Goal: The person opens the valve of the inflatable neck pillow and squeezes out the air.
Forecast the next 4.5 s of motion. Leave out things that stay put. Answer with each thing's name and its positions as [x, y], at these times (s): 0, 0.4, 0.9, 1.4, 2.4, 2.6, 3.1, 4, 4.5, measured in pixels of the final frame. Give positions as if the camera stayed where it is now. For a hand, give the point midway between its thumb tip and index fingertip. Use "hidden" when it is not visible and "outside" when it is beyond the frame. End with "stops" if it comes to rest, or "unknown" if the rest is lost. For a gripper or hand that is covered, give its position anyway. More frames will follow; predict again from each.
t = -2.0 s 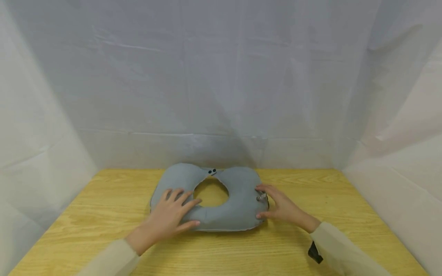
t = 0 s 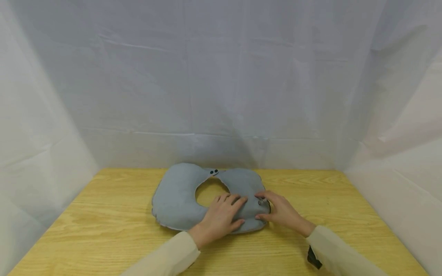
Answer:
left hand: [239, 206] [241, 206] [243, 206] [242, 207] [242, 210] [241, 211] [239, 212] [210, 193] [188, 178]

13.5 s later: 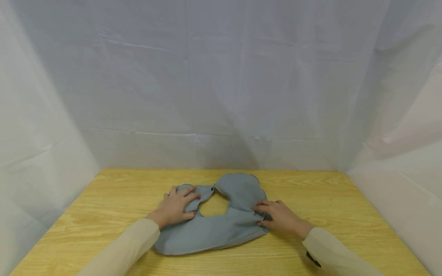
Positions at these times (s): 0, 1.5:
left hand: [194, 201] [191, 216]

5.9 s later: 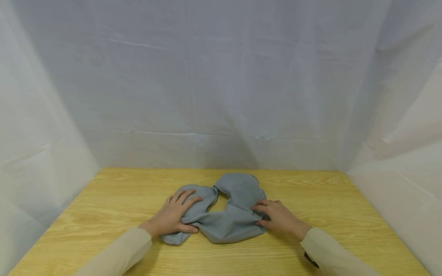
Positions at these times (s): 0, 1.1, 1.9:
left hand: [196, 210] [185, 214] [186, 216]

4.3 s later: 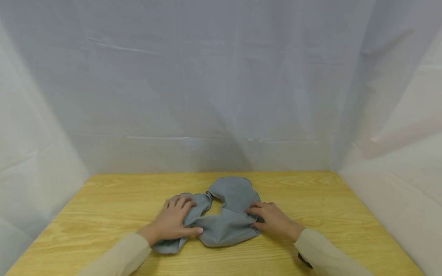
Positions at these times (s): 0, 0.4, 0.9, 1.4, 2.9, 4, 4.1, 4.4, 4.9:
left hand: [195, 213] [199, 211] [202, 211] [201, 212] [202, 216] [203, 216] [203, 215] [199, 208] [200, 207]

